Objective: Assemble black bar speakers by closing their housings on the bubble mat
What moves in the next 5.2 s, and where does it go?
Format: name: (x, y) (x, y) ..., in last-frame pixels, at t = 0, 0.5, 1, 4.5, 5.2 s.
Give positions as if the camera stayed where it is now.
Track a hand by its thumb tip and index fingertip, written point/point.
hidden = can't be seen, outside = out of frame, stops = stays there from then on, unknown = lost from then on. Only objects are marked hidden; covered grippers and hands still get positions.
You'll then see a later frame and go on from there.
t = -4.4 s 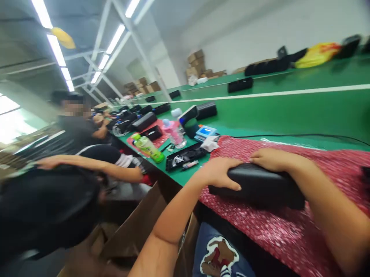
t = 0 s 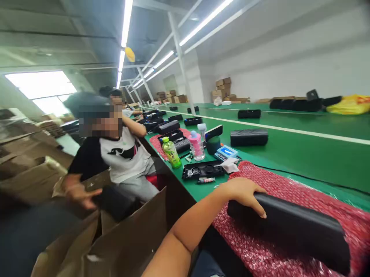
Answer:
black bar speaker: (289, 229) (242, 204) (259, 209) hidden hidden
left hand: (269, 220)/(267, 198) (261, 212)/(262, 210) (271, 216)/(270, 207) (161, 247)/(149, 238) outside

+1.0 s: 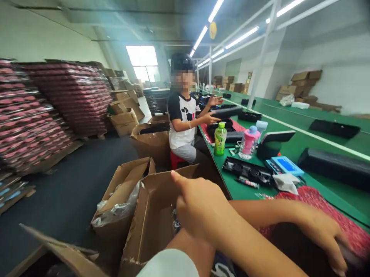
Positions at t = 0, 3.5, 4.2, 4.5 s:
black bar speaker: (309, 250) hidden hidden (302, 220)
left hand: (345, 275)/(342, 263) (188, 210)/(181, 198) (146, 237)/(140, 225) (191, 185)/(191, 177)

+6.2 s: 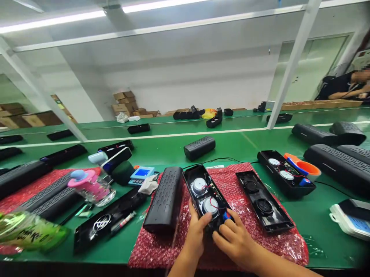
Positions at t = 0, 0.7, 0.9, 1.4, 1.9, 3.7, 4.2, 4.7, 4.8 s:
speaker housing with two drivers: (206, 197) (211, 205) (210, 205) (210, 204) (206, 204) (224, 214) (220, 215) (227, 217) (227, 217)
black speaker cover: (263, 200) (263, 200) (263, 200) (263, 200) (262, 199) (298, 210) (266, 198) (283, 194) (289, 192)
left hand: (207, 212)/(194, 196) (204, 215)/(195, 199) (206, 216)/(195, 199) (206, 213)/(196, 198) (205, 215)/(200, 203) (212, 226)/(220, 227) (215, 230)/(222, 228) stops
right hand: (221, 234)/(214, 234) (217, 196)/(214, 193) (217, 196)/(214, 194) (222, 190)/(220, 188) (256, 183)/(258, 185) (332, 197)/(278, 178) (295, 181)/(261, 169) unknown

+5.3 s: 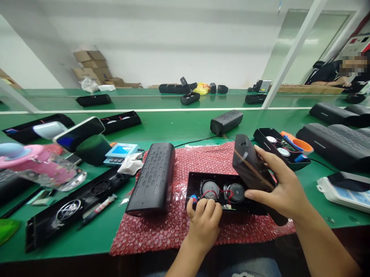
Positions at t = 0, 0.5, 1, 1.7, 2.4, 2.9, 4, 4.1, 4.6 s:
speaker housing with two drivers: (223, 195) (222, 195) (222, 193) (221, 194) (222, 194) (231, 197) stops
black speaker cover: (256, 175) (246, 176) (256, 169) (248, 169) (251, 169) (231, 180) (229, 182) stops
left hand: (210, 211)/(219, 207) (212, 211)/(219, 208) (210, 213)/(219, 208) (213, 210)/(219, 209) (215, 209)/(220, 203) (207, 199)/(194, 184) (207, 201)/(189, 181) stops
right hand: (242, 189)/(254, 146) (233, 191)/(242, 150) (240, 184)/(253, 142) (236, 194)/(245, 143) (239, 195)/(248, 145) (211, 203)/(199, 171) (208, 203)/(200, 172) (209, 189)/(201, 161) (199, 181)/(198, 168)

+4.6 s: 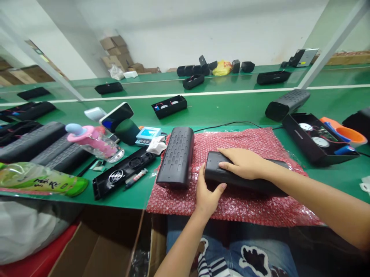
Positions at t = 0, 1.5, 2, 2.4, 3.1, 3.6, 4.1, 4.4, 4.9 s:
black bar speaker: (176, 157) (191, 95) (182, 86) (182, 80) (198, 73) (195, 76) (195, 73) (194, 80) (149, 98)
speaker housing with two drivers: (246, 184) (230, 181) stops
black speaker cover: (246, 170) (233, 169) stops
left hand: (223, 182)/(204, 164) (177, 82)/(180, 80) (191, 87)/(166, 70) (193, 85)/(172, 75) (216, 89)/(188, 66) (216, 89)/(182, 66) (215, 89)/(180, 69) (187, 86)/(188, 70) (163, 89)/(179, 88)
right hand: (217, 164)/(216, 152) (201, 66)/(189, 63) (178, 65)/(177, 22) (181, 70)/(178, 12) (181, 47)/outside (176, 46)/outside outside unknown

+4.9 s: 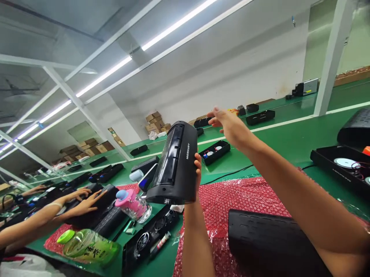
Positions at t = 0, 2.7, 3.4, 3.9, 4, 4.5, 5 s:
black bar speaker: (175, 164) (202, 154) (209, 151) stops
speaker housing with two drivers: (272, 258) (272, 258) (272, 258) (272, 258) (283, 253) (260, 232) hidden
black speaker cover: (272, 232) (272, 232) (272, 232) (272, 232) (284, 234) (257, 213) hidden
speaker housing with two drivers: (215, 152) (215, 152) (253, 153) (294, 179) (298, 179) stops
left hand: (183, 159)/(195, 152) (194, 169)/(195, 170) (197, 167)/(198, 169) (279, 218)/(279, 189) (306, 276)/(312, 212) (250, 236)/(267, 192) unknown
right hand: (211, 99)/(202, 117) (201, 151)/(204, 150) (258, 169)/(260, 167) (310, 193)/(309, 193) (330, 213)/(322, 202) (267, 191)/(265, 182) (224, 180)/(223, 162)

